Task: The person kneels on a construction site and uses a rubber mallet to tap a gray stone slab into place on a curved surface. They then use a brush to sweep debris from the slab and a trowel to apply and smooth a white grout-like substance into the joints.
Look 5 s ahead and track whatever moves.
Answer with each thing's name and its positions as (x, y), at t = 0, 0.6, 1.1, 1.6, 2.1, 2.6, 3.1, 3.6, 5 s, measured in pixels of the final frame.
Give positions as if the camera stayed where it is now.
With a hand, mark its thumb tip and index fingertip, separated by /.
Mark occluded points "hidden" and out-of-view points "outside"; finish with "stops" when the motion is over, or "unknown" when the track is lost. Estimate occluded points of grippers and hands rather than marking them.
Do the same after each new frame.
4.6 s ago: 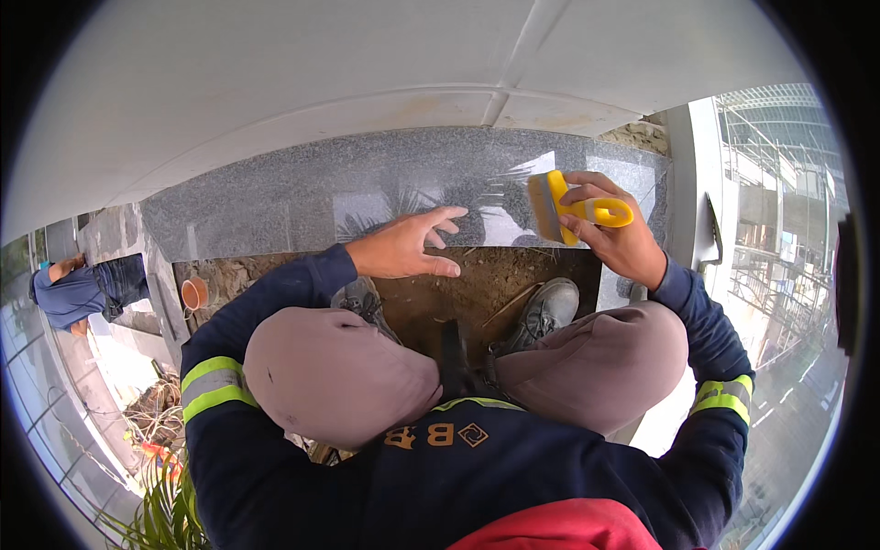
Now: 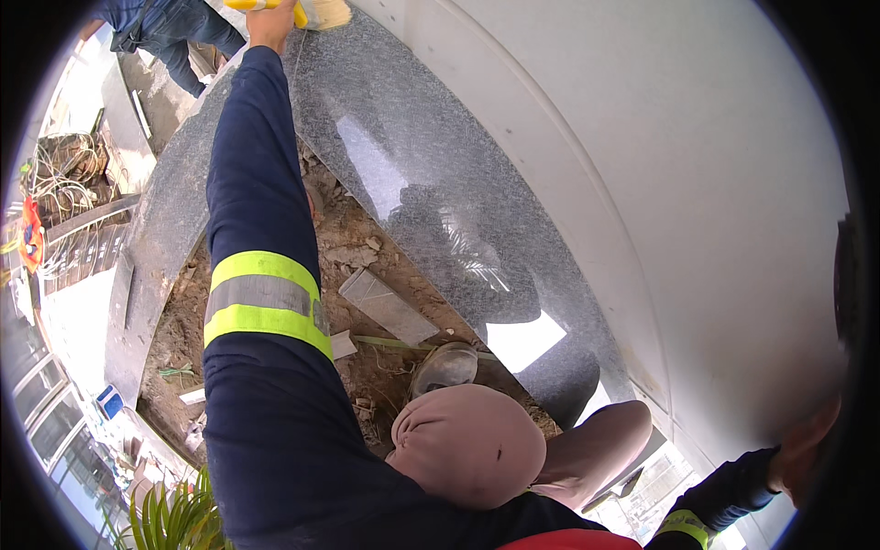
yellow-handled paint brush: (294, 10) (517, 219) (393, 187) (632, 449) (600, 443) (642, 442) (639, 446) (635, 453) hidden
left hand: outside (515, 246)/(534, 235) (424, 205)/(428, 193) (627, 457)/(630, 449) (585, 435)/(610, 418) (548, 370)/(593, 357) (549, 371)/(594, 358) (546, 398)/(567, 398) (533, 424)/(534, 414)

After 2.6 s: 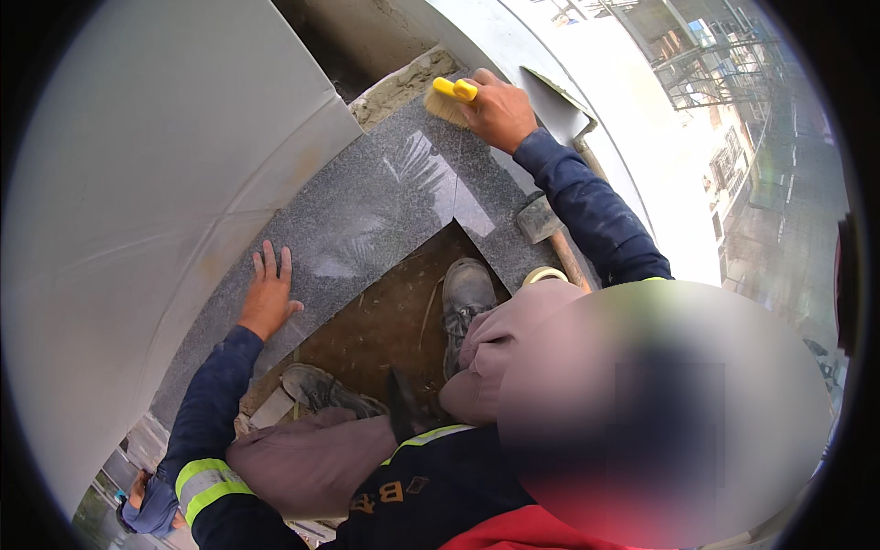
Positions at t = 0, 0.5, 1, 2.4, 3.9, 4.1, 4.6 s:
yellow-handled paint brush: (451, 95) (477, 89) (451, 121) hidden hidden hidden hidden
pointed metal trowel: (568, 110) (568, 110) (568, 110) (469, 184) (335, 187) stops
left hand: (296, 308)/(284, 248) (298, 305)/(287, 245) (317, 317)/(324, 285) (322, 353)/(322, 342) (356, 369)/(353, 357) (356, 363)/(352, 352) (354, 357)/(349, 347)
right hand: (461, 111)/(456, 85) (476, 105)/(472, 76) (440, 155)/(438, 127) (535, 212)/(516, 175) (332, 182)/(332, 161) (329, 180)/(326, 159) (350, 183)/(337, 163)

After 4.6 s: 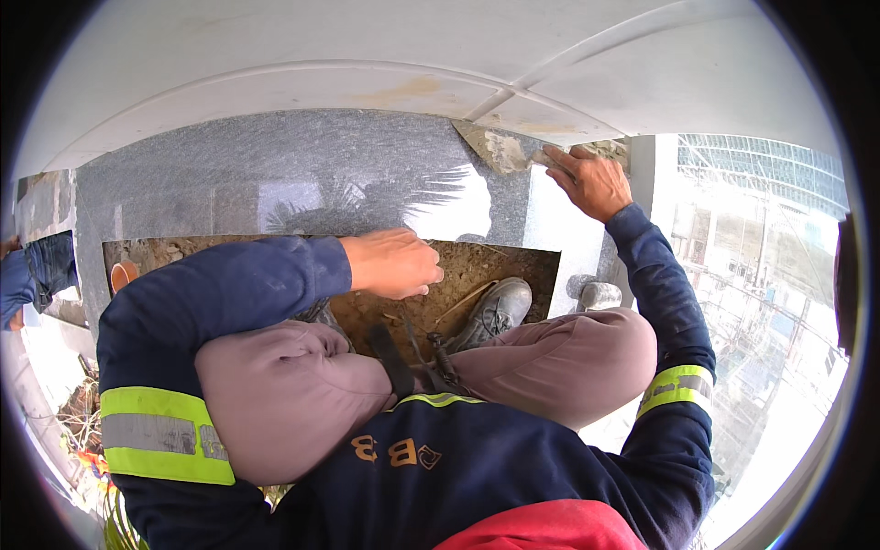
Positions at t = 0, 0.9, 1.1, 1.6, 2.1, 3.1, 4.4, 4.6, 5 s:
pointed metal trowel: (510, 153) (484, 143) (572, 203) (636, 148) (526, 186) (517, 142) (509, 167) (510, 176) (499, 160)
left hand: (420, 291)/(418, 278) (414, 288)/(414, 274) (407, 285)/(407, 272) (405, 278)/(408, 265) (408, 283)/(412, 270) (416, 290)/(416, 275) stops
right hand: (552, 170)/(549, 147) (536, 176)/(536, 147) (611, 229)/(625, 204) (640, 167)/(627, 181) (537, 238)/(536, 251) (523, 167)/(531, 195) (561, 193)/(546, 162) (569, 200)/(551, 173) (556, 178)/(542, 158)

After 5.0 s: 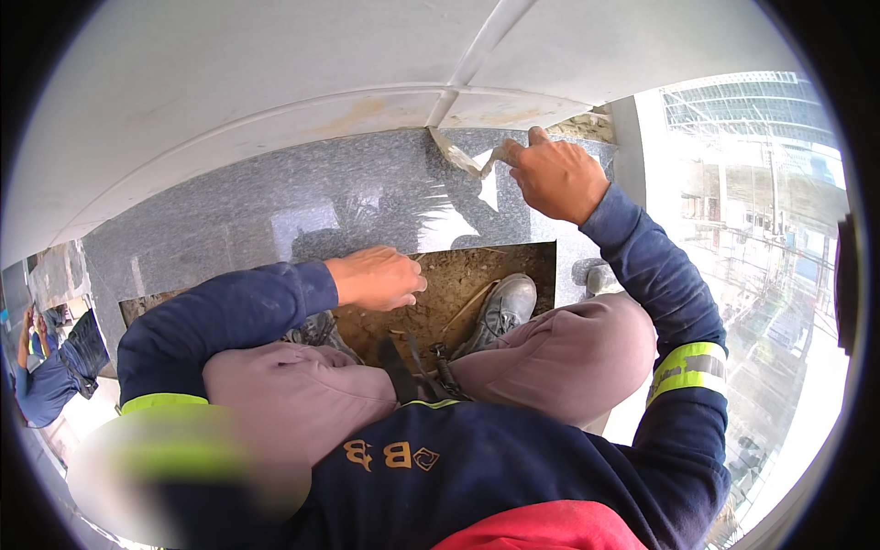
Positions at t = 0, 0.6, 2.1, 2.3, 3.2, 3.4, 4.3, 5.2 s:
pointed metal trowel: (466, 162) (472, 147) (480, 151) (522, 169) (630, 97) (607, 93) (593, 97) (617, 128)
left hand: (411, 302)/(410, 289) (416, 299)/(418, 286) (416, 297)/(416, 284) (411, 298)/(412, 284) (407, 289)/(414, 276) (399, 291)/(405, 276) (401, 288)/(406, 273) (394, 282)/(402, 267)
right hand: (528, 170)/(512, 151) (534, 136)/(511, 126) (537, 174)/(521, 145) (575, 200)/(580, 171) (618, 90)/(628, 102) (597, 100)/(605, 112) (600, 115)/(610, 125) (623, 184)/(640, 184)

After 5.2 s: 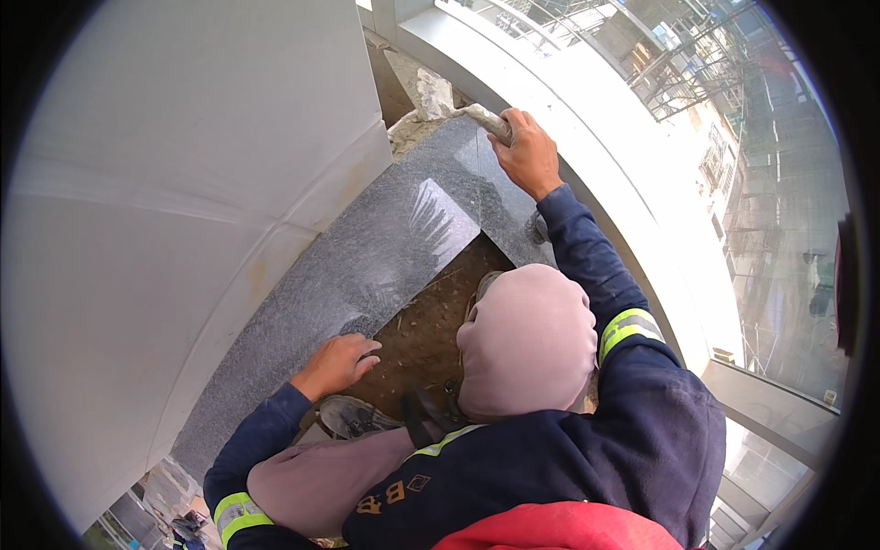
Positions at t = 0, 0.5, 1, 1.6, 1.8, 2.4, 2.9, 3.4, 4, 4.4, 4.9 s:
pointed metal trowel: (440, 100) (404, 243) (325, 253) (363, 216) (357, 202) (383, 243) (325, 250) (341, 248) (323, 226) (331, 217) (338, 214)
left hand: (375, 361)/(376, 346) (387, 363)/(386, 350) (393, 357)/(392, 343) (397, 352)/(396, 337) stops
right hand: (490, 137)/(504, 122) (452, 229)/(449, 209) (355, 229)/(337, 213) (418, 207)/(399, 190) (418, 203)/(399, 186) (433, 234)/(430, 211) (333, 224)/(349, 209) (401, 244)/(388, 224) (385, 239)/(352, 224) (389, 234)/(364, 217) (391, 230)/(371, 212)

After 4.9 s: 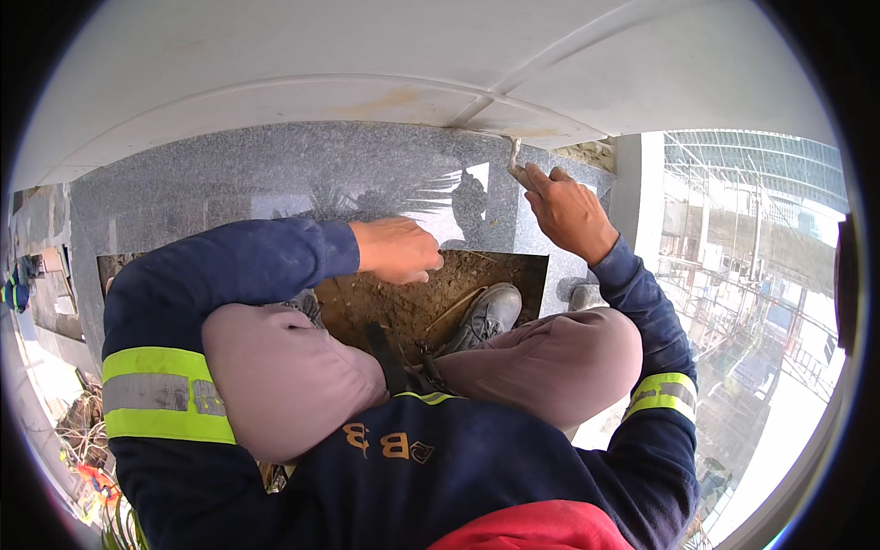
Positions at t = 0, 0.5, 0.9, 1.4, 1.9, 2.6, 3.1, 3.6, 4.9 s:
pointed metal trowel: (505, 139) (477, 133) (498, 136) (534, 146) (527, 165) (410, 175) (453, 171) (539, 201) (502, 186)
right hand: (531, 196)/(528, 167) (507, 187)/(508, 161) (526, 195)/(522, 165) (550, 204)/(551, 176) (553, 214)/(551, 196) (465, 184)/(450, 192) (495, 182)/(479, 199) (575, 232)/(566, 251) (534, 239)/(529, 222)

